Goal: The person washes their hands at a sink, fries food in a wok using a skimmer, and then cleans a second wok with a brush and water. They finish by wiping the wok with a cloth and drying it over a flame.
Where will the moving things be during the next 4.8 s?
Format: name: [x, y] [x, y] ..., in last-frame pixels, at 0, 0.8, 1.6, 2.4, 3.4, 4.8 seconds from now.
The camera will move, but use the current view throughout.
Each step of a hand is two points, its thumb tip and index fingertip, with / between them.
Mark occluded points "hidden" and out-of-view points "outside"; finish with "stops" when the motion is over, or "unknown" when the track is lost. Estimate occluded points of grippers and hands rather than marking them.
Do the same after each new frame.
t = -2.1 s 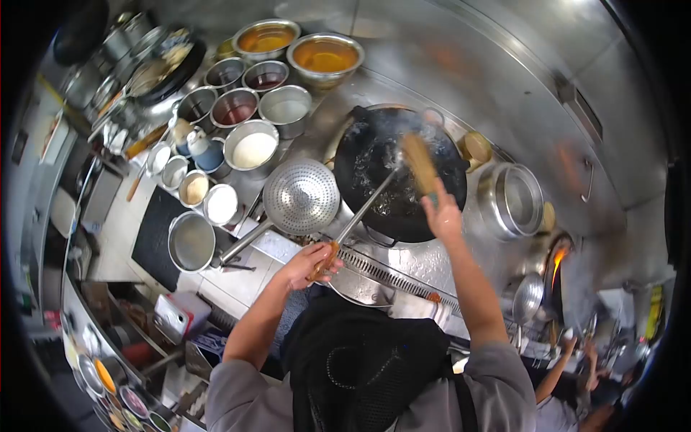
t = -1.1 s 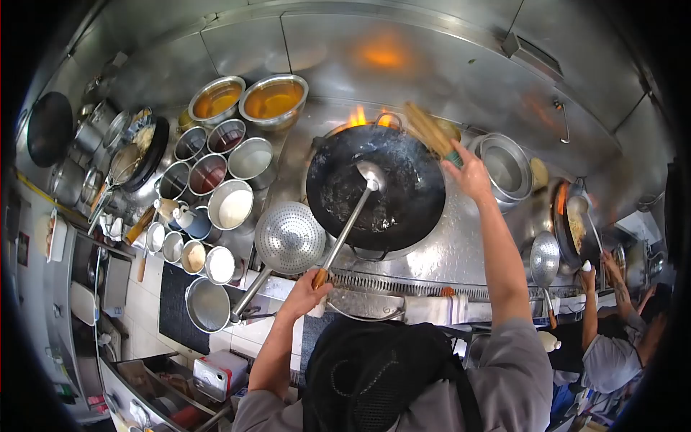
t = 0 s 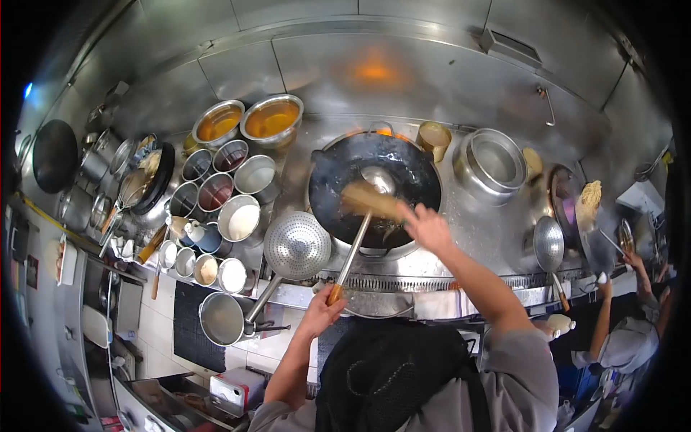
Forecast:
bamboo wok brush with green handle: [379, 204] [414, 152] [468, 124] [530, 214] [380, 214] [427, 270]
long steel ladle with wooden handle: [360, 234] [361, 229] [373, 215] [446, 273] [452, 270] [452, 270]
folded white cloth: [330, 306] [330, 306] [330, 306] [330, 306] [325, 295] [341, 268]
left hand: [346, 300]/[344, 290] [340, 290]/[332, 273] [335, 304]/[341, 286] [417, 328]/[420, 316] [322, 289]/[320, 283] [334, 253]/[342, 255]
right hand: [408, 226]/[400, 200] [435, 180]/[436, 151] [481, 157]/[493, 131] [534, 246]/[543, 229] [386, 226]/[388, 207] [429, 285]/[439, 278]

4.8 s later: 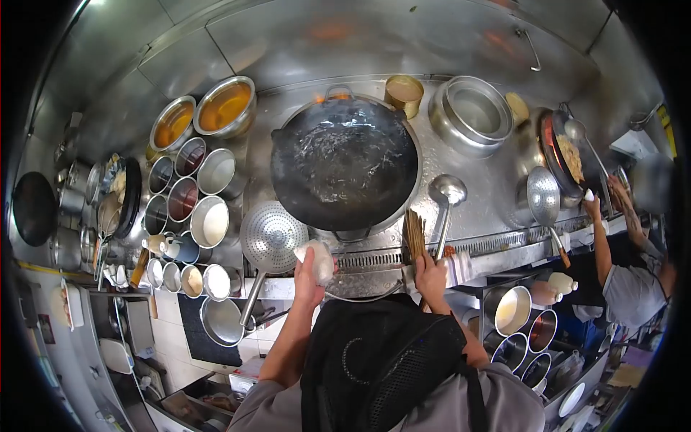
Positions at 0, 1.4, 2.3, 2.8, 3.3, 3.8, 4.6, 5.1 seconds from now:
bamboo wok brush with green handle: [415, 240] [419, 247] [419, 247] [419, 247] [422, 244] [433, 222] [375, 145] [327, 207]
long steel ladle with wooden handle: [443, 232] [555, 100] [570, 148] [464, 225] [454, 235] stops
folded white cloth: [317, 260] [314, 287] [322, 276] [327, 263] [323, 253] [345, 238] stops
steel swivel faucet spout: [532, 51] [532, 51] [549, 59] stops
left hand: [308, 246]/[317, 244] [307, 271]/[305, 269] [317, 259]/[312, 256] [305, 254]/[323, 246] [302, 244]/[322, 237] [345, 223]/[348, 221] [344, 231]/[348, 227] [337, 233]/[342, 230]
right hand: [418, 259]/[427, 249] [559, 92]/[557, 91] [570, 142]/[577, 135] [461, 242]/[468, 229] [416, 261]/[431, 243] [436, 260]/[449, 232] [390, 162]/[388, 141] [355, 216]/[350, 199]

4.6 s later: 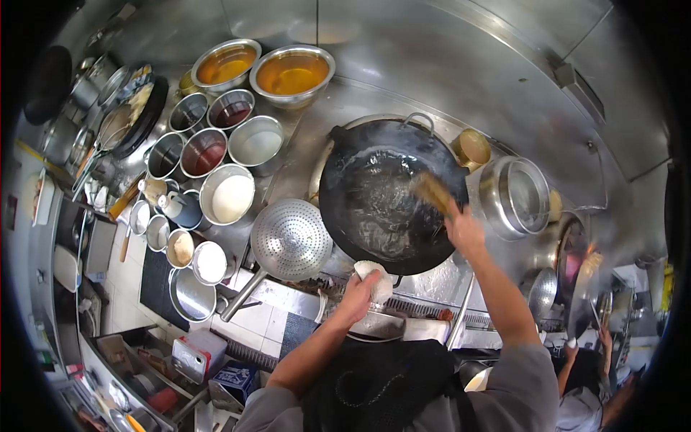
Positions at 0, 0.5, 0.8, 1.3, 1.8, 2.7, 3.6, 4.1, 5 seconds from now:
bamboo wok brush with green handle: [437, 195] [371, 241] [377, 236] [442, 210] [450, 209] [396, 202] [381, 252] [355, 229] [372, 162]
right hand: [444, 220]/[451, 198] [398, 263]/[396, 242] [402, 247]/[395, 231] [444, 224]/[448, 206] [456, 233]/[459, 209] [403, 217]/[406, 199] [407, 269]/[401, 247] [377, 251]/[378, 233] [368, 174]/[374, 168]

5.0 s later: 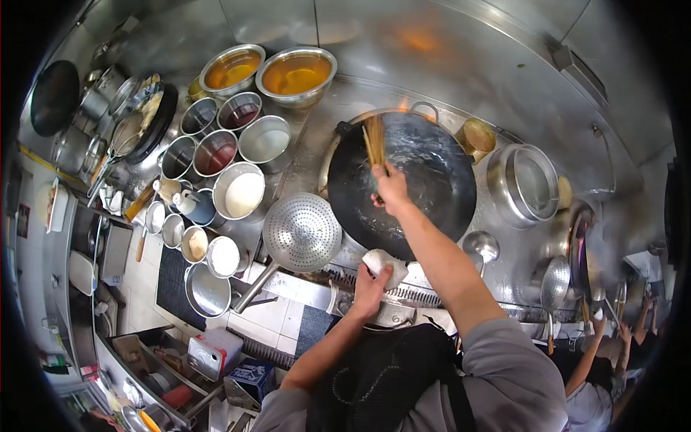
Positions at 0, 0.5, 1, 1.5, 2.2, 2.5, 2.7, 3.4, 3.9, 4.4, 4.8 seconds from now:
black wok with loop handles: [402, 186] [402, 187] [401, 186] [402, 187] [398, 192] [409, 193] [426, 188] [463, 189] [408, 189] [404, 187] [418, 198]
bamboo wok brush with green handle: [376, 153] [426, 178] [431, 170] [444, 231] [478, 305] [439, 234] [443, 222] [444, 256] [526, 225] [472, 302] [492, 241]
folded white cloth: [385, 268] [386, 268] [385, 270] [385, 264] [381, 274] [396, 287] [406, 292] [404, 275] [379, 263] [381, 265] [374, 291]
left hand: [389, 266]/[378, 257] [388, 264]/[382, 257] [387, 265]/[382, 257] [384, 257]/[379, 252] [390, 267]/[379, 254] [404, 281]/[385, 267] [412, 285]/[394, 270] [412, 279]/[407, 259] [382, 252]/[378, 245] [387, 249]/[386, 246] [382, 287]/[364, 272]
right hand: [372, 165]/[378, 159] [434, 202]/[440, 187] [431, 186]/[440, 173] [457, 251]/[462, 231] [468, 336]/[483, 314] [446, 252]/[440, 235] [453, 237]/[443, 223] [448, 296]/[459, 264] [510, 261]/[533, 246] [461, 331]/[480, 314] [482, 282]/[489, 265]

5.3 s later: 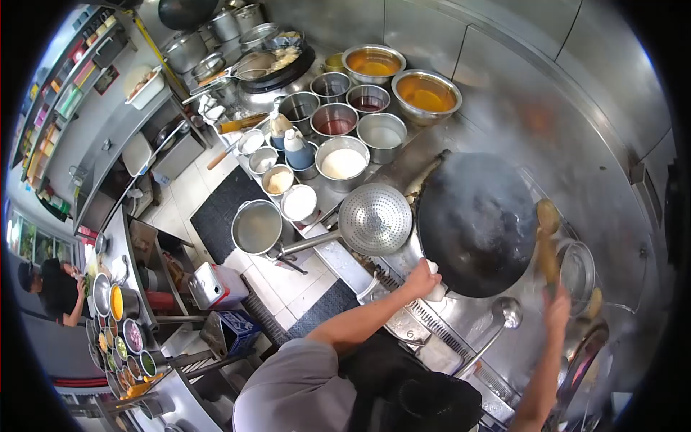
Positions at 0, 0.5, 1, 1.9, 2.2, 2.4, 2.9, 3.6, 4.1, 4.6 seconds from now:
bamboo wok brush with green handle: [550, 259] [455, 198] [504, 261] [534, 213] [463, 265] [552, 249] [465, 335] [456, 348] stops
folded white cloth: [433, 282] [432, 281] [432, 281] [433, 283] [420, 280] [383, 276] [362, 278] stops
left hand: [436, 273]/[426, 261] [438, 268]/[434, 269] [437, 269]/[434, 266] [439, 265]/[432, 266] [418, 262]/[420, 261] [386, 266]/[385, 257] [364, 277]/[359, 258] [284, 305]/[283, 301] [193, 388]/[197, 384] [146, 395]/[148, 386]
right hand: [548, 291]/[559, 273] [451, 222]/[463, 210] [503, 270]/[508, 250] [517, 233]/[539, 228] [487, 278]/[486, 266] [534, 276]/[550, 264] [452, 350]/[468, 345] [419, 370]/[424, 367] [281, 411]/[276, 394] [230, 395]/[226, 379]

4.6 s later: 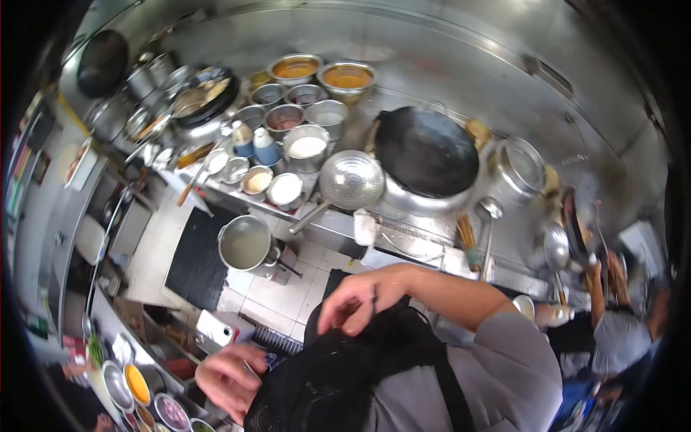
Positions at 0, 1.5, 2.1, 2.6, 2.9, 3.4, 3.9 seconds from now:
left hand: [248, 421]/[246, 400] [284, 398]/[287, 397] [200, 325]/[203, 325] [153, 266]/[154, 267] [138, 232]/[140, 233] [135, 183]/[138, 183] [134, 181]/[135, 182]
right hand: [347, 332]/[326, 330] [293, 285]/[301, 286] [229, 288]/[233, 286] [152, 216]/[154, 219] [161, 202]/[163, 205] [189, 199]/[199, 194] [205, 207]/[215, 209]

